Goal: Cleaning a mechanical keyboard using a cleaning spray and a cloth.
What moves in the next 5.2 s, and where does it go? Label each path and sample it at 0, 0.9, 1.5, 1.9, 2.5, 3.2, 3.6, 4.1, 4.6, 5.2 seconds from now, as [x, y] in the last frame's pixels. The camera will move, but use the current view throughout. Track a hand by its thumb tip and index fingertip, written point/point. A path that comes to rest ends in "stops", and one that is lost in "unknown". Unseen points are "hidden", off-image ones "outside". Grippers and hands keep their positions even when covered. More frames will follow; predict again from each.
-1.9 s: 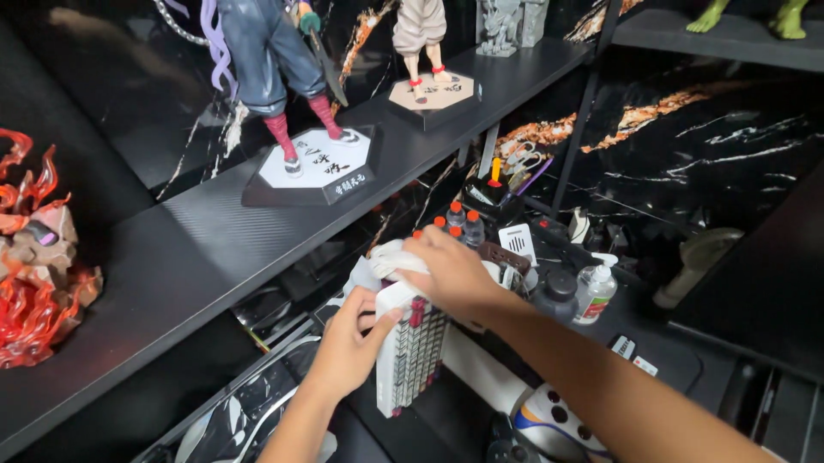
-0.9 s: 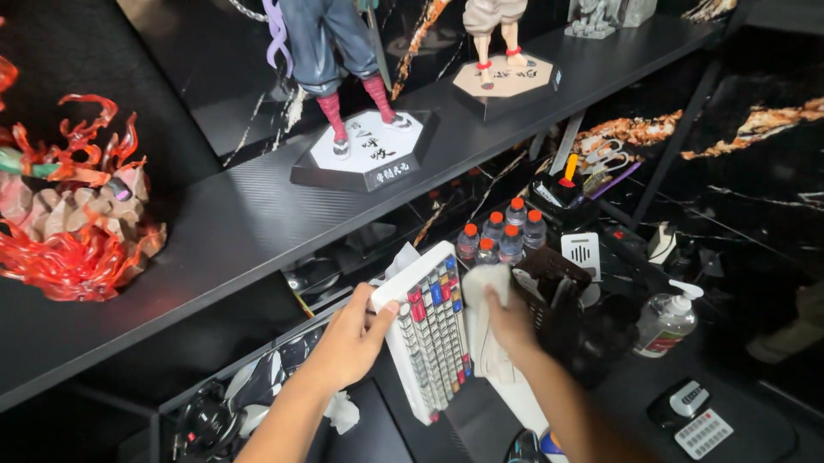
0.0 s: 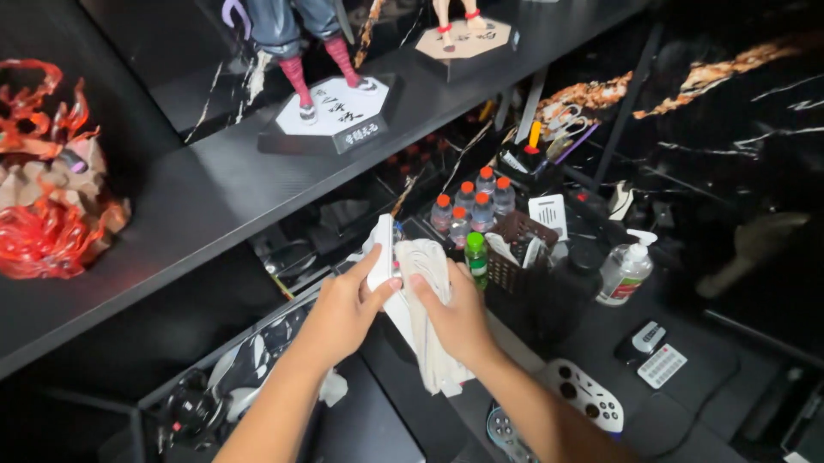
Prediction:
white mechanical keyboard: [400, 306] [408, 322] [395, 307] [427, 304] [482, 330] [474, 324] [470, 306] [458, 306] [443, 300] [437, 293]
folded off-white cloth: [430, 309] [438, 312] [437, 325] [455, 339] [507, 344] [519, 336] [499, 340] [491, 360] [482, 349] [479, 336]
left hand: [397, 286]/[377, 248] [407, 304]/[387, 264] [407, 304]/[379, 269] [410, 340]/[413, 264] [468, 335]/[472, 286] [476, 324]/[459, 287] [462, 305]/[441, 275] [442, 307]/[424, 277] [422, 299]/[401, 273] [423, 290]/[401, 266]
right hand: [417, 279]/[422, 263] [421, 283]/[425, 274] [430, 297]/[435, 286] [459, 314]/[464, 300] [515, 315]/[523, 299] [524, 306]/[530, 291] [500, 313]/[514, 307] [493, 327]/[505, 326] [487, 320]/[501, 316] [486, 308]/[497, 307]

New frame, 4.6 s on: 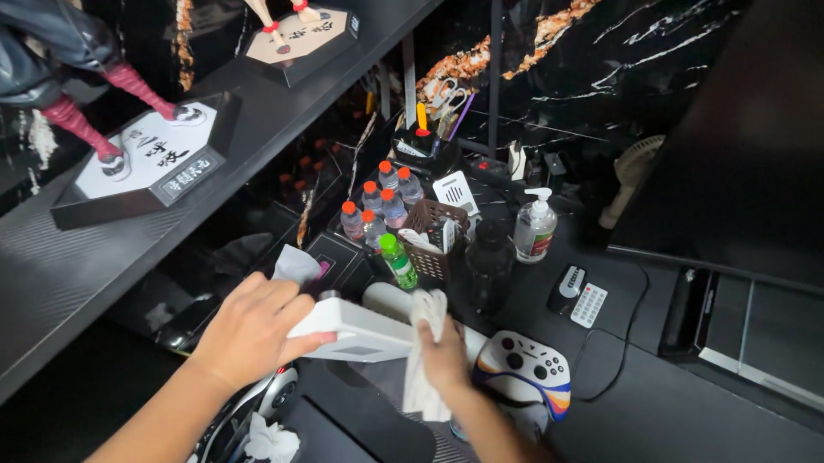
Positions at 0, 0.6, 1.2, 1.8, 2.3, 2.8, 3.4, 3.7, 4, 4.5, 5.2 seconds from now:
white mechanical keyboard: [355, 332] [348, 326] [338, 329] [320, 336] [326, 357] [292, 404] [265, 437] [290, 435] [262, 451] [260, 431] [255, 445]
folded off-white cloth: [425, 354] [412, 341] [394, 332] [365, 336] [381, 346] [344, 402] [343, 409] [168, 438] [292, 373] [326, 389] [230, 409]
left hand: [332, 339]/[299, 318] [331, 328]/[298, 310] [316, 320]/[284, 308] [307, 315]/[267, 312] [321, 303]/[283, 300] [248, 349]/[212, 375] [178, 404]/[164, 444] [175, 417]/[167, 431] [166, 427]/[172, 461] [171, 399]/[175, 440] [180, 402]/[188, 437]
right hand: [422, 323]/[435, 312] [415, 313]/[428, 307] [403, 306]/[413, 296] [375, 300]/[382, 280] [386, 302]/[390, 282] [347, 345]/[349, 326] [335, 386]/[349, 367] [223, 431]/[236, 402] [310, 390]/[318, 364] [332, 378]/[344, 365] [264, 394]/[279, 372]

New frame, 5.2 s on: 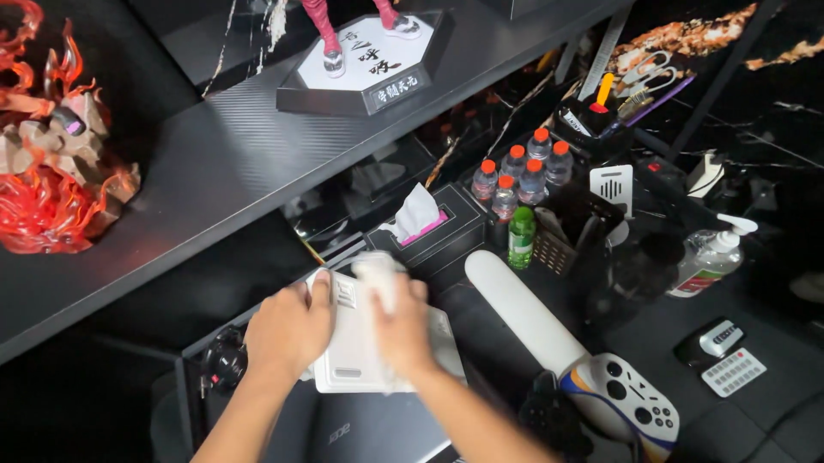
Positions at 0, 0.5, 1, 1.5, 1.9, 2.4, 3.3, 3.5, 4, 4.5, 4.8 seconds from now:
white mechanical keyboard: [364, 340] [372, 347] [370, 351] [377, 351] [395, 354] [381, 352] [479, 361] [515, 378] outside outside outside
folded off-white cloth: [377, 302] [429, 337] [437, 373] [505, 375] [576, 376] hidden hidden hidden hidden hidden hidden
left hand: [321, 277]/[315, 307] [319, 286]/[311, 319] [312, 290]/[307, 321] [333, 285]/[314, 301] [363, 282]/[338, 294] [358, 296]/[334, 305] [379, 316]/[389, 332] [340, 340]/[406, 330] outside/[458, 439] outside [453, 440]/[499, 436]
right hand: [377, 299]/[392, 286] [422, 315]/[439, 306] [433, 324]/[452, 308] [519, 310]/[519, 287] [612, 351]/[604, 335] [360, 448]/[394, 367] [565, 324]/[565, 298] [706, 405]/[677, 346] outside outside outside

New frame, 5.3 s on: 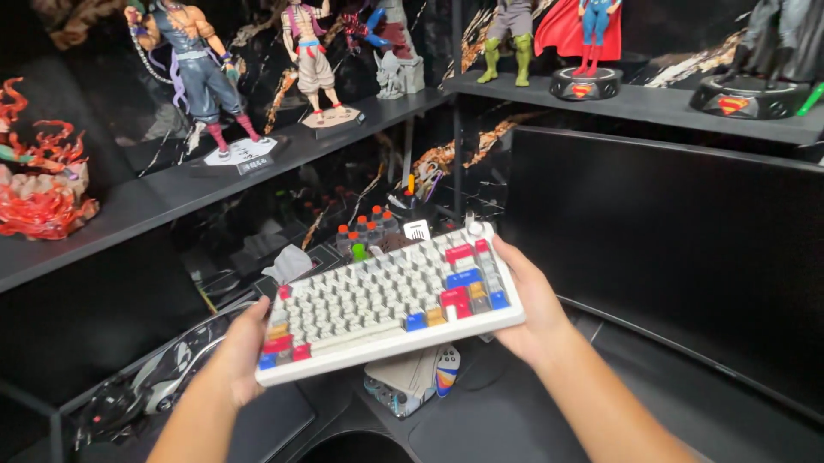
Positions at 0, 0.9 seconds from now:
white mechanical keyboard: [384, 306] [190, 313]
left hand: [269, 300]/[308, 308] [278, 323]/[323, 324]
right hand: [491, 241]/[457, 245] [294, 357]/[302, 315]

